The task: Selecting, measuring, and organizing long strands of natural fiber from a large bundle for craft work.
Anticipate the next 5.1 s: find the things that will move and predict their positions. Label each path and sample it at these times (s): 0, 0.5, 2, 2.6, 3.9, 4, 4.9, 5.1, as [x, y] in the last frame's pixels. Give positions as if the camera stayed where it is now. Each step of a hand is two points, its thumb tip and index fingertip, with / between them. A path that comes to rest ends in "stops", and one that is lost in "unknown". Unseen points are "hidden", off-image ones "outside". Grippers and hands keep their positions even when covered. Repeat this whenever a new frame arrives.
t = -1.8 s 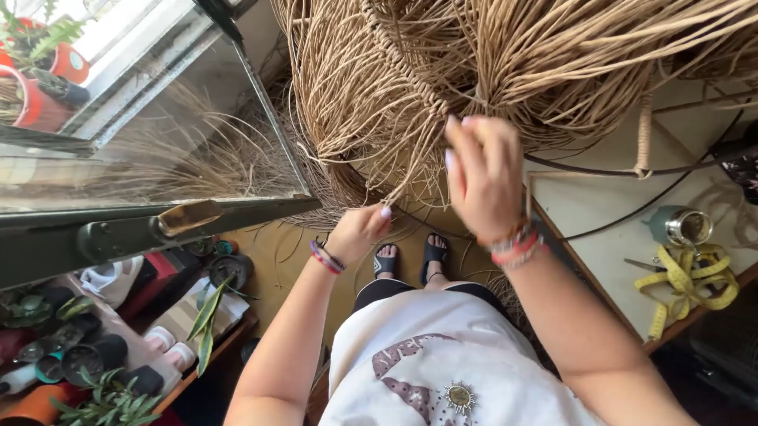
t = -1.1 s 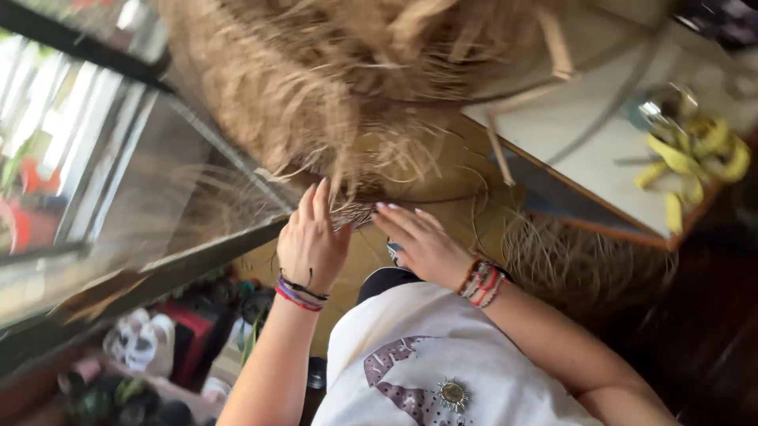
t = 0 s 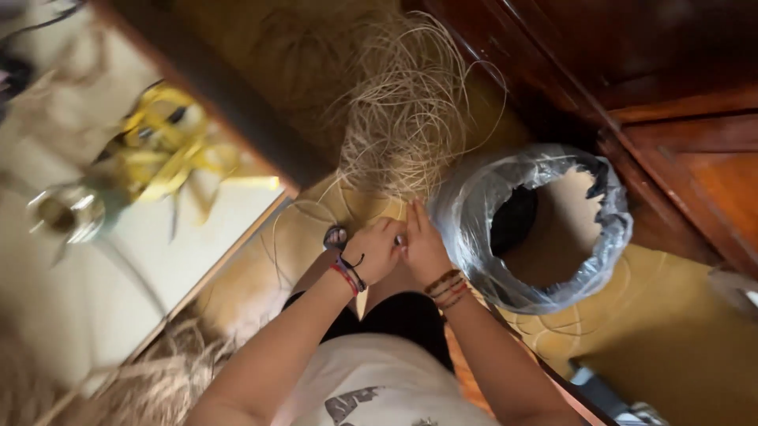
long tan fiber strand: hidden hidden [507, 164] [416, 138] [373, 220] [381, 254] [337, 163] [340, 224]
left hand: [400, 247]/[402, 229] [406, 228]/[411, 218] [472, 107]/[495, 100] [430, 156]/[460, 165] [327, 301]/[327, 327] [329, 336]/[325, 368] [265, 241]/[306, 240] [287, 222]/[306, 207]
right hand: [404, 246]/[408, 204] [408, 229]/[407, 210] [582, 309]/[566, 302] [471, 249]/[465, 260] [356, 117]/[340, 140] [355, 107]/[346, 117] outside [333, 151]/[338, 177]

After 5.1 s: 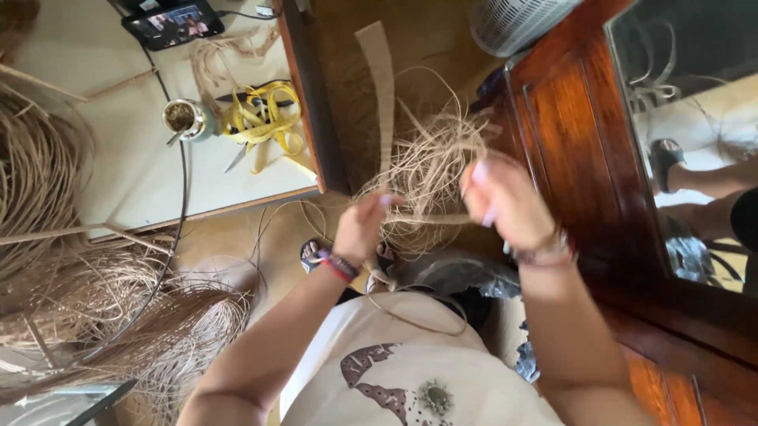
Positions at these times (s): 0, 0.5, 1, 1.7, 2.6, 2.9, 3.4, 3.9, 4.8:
long tan fiber strand: [432, 219] [442, 190] [440, 167] [444, 169] [521, 179] [465, 171] [434, 176] [405, 166] [414, 171]
left hand: [388, 198]/[399, 197] [410, 214]/[422, 225] [437, 184]/[442, 206] [435, 201]/[439, 196] [393, 192]/[425, 184] [430, 171]/[443, 190] [432, 204]/[448, 212] [425, 180]/[432, 160] [415, 172]/[438, 187]
right hand: [477, 168]/[463, 186] [522, 140]/[495, 128] [429, 232]/[431, 234] [463, 185]/[455, 201] [570, 212]/[550, 221] [498, 224]/[483, 229] [438, 201]/[424, 198] [410, 221]/[416, 220] [422, 273]/[418, 270]

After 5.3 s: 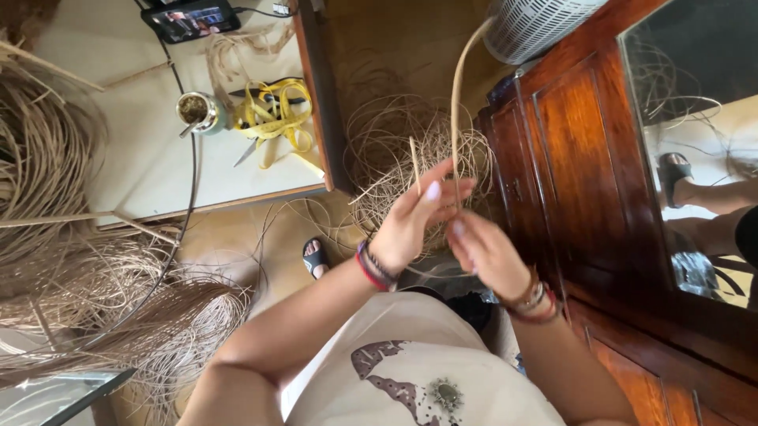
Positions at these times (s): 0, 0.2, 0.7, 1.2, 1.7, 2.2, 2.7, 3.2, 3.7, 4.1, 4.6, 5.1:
long tan fiber strand: [456, 189] [432, 228] [435, 227] [442, 228] [443, 220] [427, 226] [365, 202] [348, 234] [294, 272] [246, 251] [220, 251] [212, 258]
left hand: [435, 184]/[453, 161] [427, 157]/[457, 157] [384, 159]/[408, 175] [389, 164]/[412, 186] [466, 261]/[432, 207] [388, 223]/[392, 215] [219, 257]/[219, 252] [356, 249]/[345, 247] [313, 298]/[240, 228] [179, 332]/[185, 333] stops
right hand: [458, 221]/[448, 240] [443, 256]/[444, 277] [468, 247]/[465, 265] [481, 245]/[466, 255] [458, 231]/[458, 246] [452, 218]/[443, 210] [523, 182]/[509, 175] [366, 245]/[371, 238] [317, 258]/[319, 253] [329, 199]/[323, 201] [275, 206]/[283, 210] [258, 209]/[269, 216]

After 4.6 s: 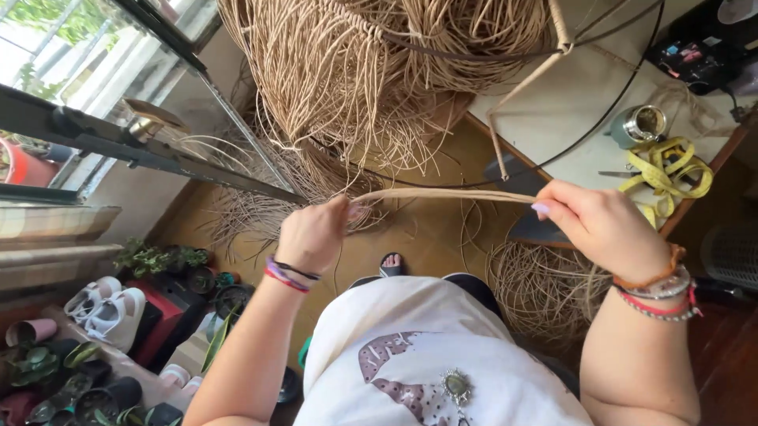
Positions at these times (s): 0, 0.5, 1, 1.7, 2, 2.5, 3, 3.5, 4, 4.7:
long tan fiber strand: [448, 194] [437, 193] [438, 200] [417, 121] [412, 103] [412, 33] outside [425, 12] [442, 28] [434, 42]
left hand: [350, 214]/[345, 216] [359, 214]/[352, 217] [391, 206]/[391, 207] [351, 127]/[354, 133] [340, 109]/[347, 114] [381, 52]/[378, 63] [426, 37]/outside [422, 46]/[421, 32] [449, 47]/[437, 49] [433, 61]/[435, 40]
right hand: [545, 204]/[538, 211] [517, 193]/[510, 203] [492, 200]/[485, 210] [487, 122]/[492, 132] [482, 100]/[487, 105] [468, 20]/[443, 19] [454, 6]/[451, 3] outside [449, 85]/[443, 87] [446, 67]/[438, 67]

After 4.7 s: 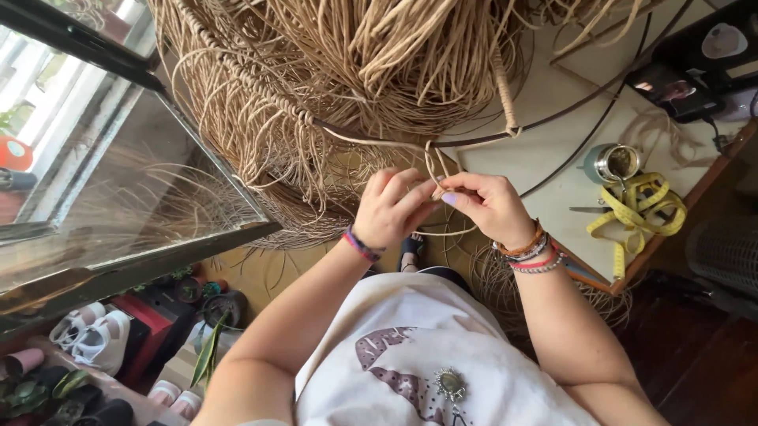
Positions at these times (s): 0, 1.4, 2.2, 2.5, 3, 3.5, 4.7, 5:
long tan fiber strand: [436, 175] [435, 179] [426, 186] [419, 187] [420, 188] [418, 193] stops
left hand: [436, 200]/[438, 180] [438, 204]/[439, 217] [426, 230]/[418, 246] [427, 201]/[436, 194] [417, 243]/[417, 235] [429, 210]/[426, 192] [418, 251]/[408, 259] [406, 258]/[402, 252]
right hand: [448, 196]/[440, 193] [452, 188]/[443, 183] [443, 195]/[431, 183] [440, 198]/[422, 184] [443, 197]/[429, 188] [440, 200]/[428, 196] [437, 200]/[438, 200] [435, 202]/[437, 204]

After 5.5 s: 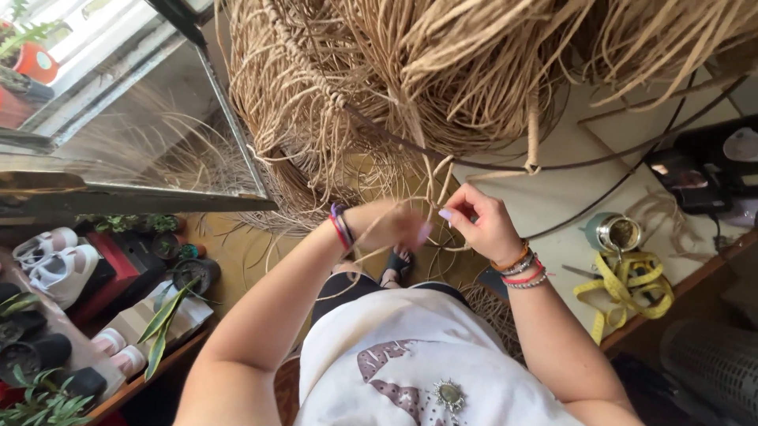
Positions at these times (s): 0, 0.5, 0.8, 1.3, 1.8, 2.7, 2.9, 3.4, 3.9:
long tan fiber strand: [435, 201] [432, 202] [421, 188] [420, 186] [419, 182] [417, 152] [420, 156] [349, 116] [364, 161]
left hand: [417, 236]/[418, 244] [411, 230]/[409, 198] [386, 202]/[410, 214] [332, 69]/[353, 117] [308, 56]/[334, 101] [419, 160]/[419, 146] [416, 150]/[424, 171] [342, 120]/[359, 156] [327, 231]/[333, 214]
right hand: [446, 212]/[447, 214] [445, 214]/[447, 217] [436, 203]/[429, 207] [441, 206]/[423, 204] [432, 207]/[416, 214] [425, 198]/[422, 199] [435, 174]/[429, 173] [401, 188]/[393, 186] [342, 184]/[331, 179]

